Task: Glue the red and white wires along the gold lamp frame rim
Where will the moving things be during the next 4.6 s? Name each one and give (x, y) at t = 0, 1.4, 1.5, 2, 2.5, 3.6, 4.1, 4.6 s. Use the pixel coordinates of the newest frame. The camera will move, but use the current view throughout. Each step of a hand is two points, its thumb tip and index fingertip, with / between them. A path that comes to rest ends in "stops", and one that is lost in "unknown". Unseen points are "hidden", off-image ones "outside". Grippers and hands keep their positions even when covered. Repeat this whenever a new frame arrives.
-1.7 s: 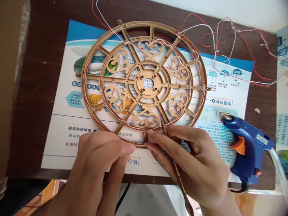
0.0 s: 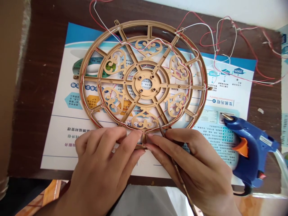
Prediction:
round gold lamp frame with red and white wires: (146, 84) (146, 85) (146, 84) (139, 92) (136, 93) stops
thin bronze metal tool: (177, 171) (190, 173) (188, 175) (180, 188) (161, 194) (215, 207) outside outside
left hand: (135, 145)/(140, 134) (137, 147)/(140, 131) (136, 146)/(138, 128) (139, 158)/(149, 141) (143, 157)/(147, 141) (141, 153)/(145, 145) (143, 153)/(146, 145) (143, 152)/(147, 143)
right hand: (158, 142)/(151, 136) (160, 138)/(152, 135) (156, 140)/(151, 142) (159, 145)/(154, 148) (161, 144)/(154, 157) (174, 150)/(181, 154) unknown

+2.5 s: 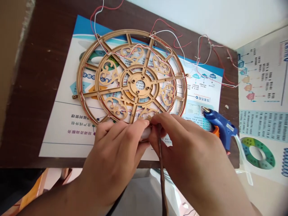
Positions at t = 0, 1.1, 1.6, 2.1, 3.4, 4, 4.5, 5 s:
thin bronze metal tool: (162, 168) (202, 167) (209, 180) (215, 192) (171, 156) (175, 159) (197, 160) (197, 165)
right hand: (160, 129)/(154, 140) (170, 134)/(178, 133) unknown

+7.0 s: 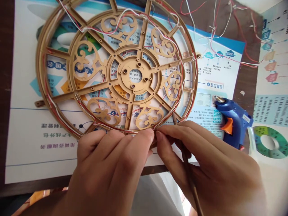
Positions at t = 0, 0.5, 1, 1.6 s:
thin bronze metal tool: (188, 168) (172, 170) (215, 171) (183, 167)
left hand: (148, 151)/(149, 133) (145, 150)/(153, 132) (147, 152)/(153, 135) (140, 154)/(151, 133)
right hand: (159, 135)/(157, 141) (162, 139)/(157, 156) (182, 140)/(191, 165) (159, 135)/(161, 149)

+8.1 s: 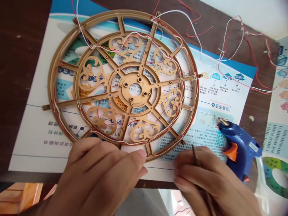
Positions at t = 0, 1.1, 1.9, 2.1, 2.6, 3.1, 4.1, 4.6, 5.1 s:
thin bronze metal tool: (202, 186) (180, 174) (200, 177) (195, 168) (187, 160) (190, 160) (193, 165) (193, 163) (187, 173)
right hand: (178, 169)/(173, 172) (165, 158)/(149, 152) (162, 160)/(153, 153) (160, 143)/(160, 154) (156, 135)/(154, 152) (154, 136)/(153, 152) (158, 139)/(158, 157) (154, 135)/(154, 151) (150, 128)/(160, 153)

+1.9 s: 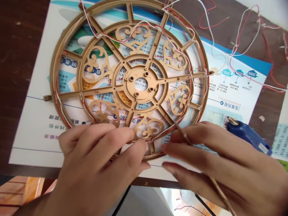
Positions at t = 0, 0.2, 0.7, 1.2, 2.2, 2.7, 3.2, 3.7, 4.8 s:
thin bronze metal tool: (209, 177) (204, 167) (196, 159) (199, 159) (203, 164) (202, 162) (197, 173) hidden (204, 169)
left hand: (141, 156)/(144, 147) (138, 155)/(141, 156) (144, 153)/(141, 145) (140, 157)/(139, 151) (143, 159)/(140, 151) (141, 154)/(142, 151) (140, 152)/(141, 143) (142, 153)/(140, 144) (144, 156)/(144, 145)
right hand: (167, 158)/(158, 150) (165, 141)/(164, 152) (161, 133)/(159, 150) (158, 133)/(158, 150) (164, 136)/(163, 155) (159, 132)/(159, 149) (155, 124)/(166, 151) unknown

